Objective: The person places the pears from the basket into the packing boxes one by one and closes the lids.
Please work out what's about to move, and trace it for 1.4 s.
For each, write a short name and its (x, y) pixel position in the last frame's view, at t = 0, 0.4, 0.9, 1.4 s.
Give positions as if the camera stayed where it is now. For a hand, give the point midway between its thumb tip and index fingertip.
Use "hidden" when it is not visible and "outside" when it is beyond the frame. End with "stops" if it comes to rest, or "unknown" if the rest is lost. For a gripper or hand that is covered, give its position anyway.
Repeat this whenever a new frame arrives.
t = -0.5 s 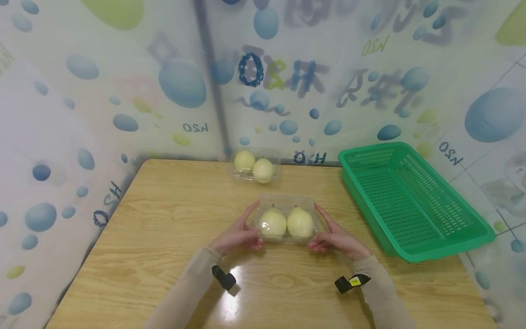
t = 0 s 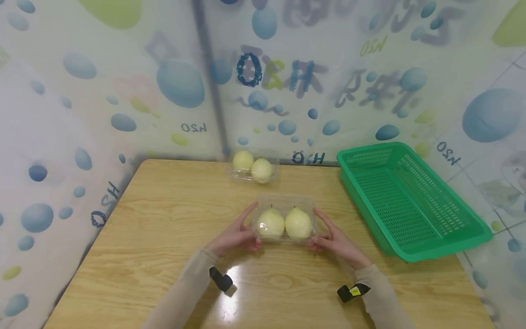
clear plastic box with two pears: (284, 221) (278, 220) (263, 213) hidden
left hand: (252, 219) (246, 218) (232, 212) unknown
right hand: (310, 223) (303, 221) (286, 216) unknown

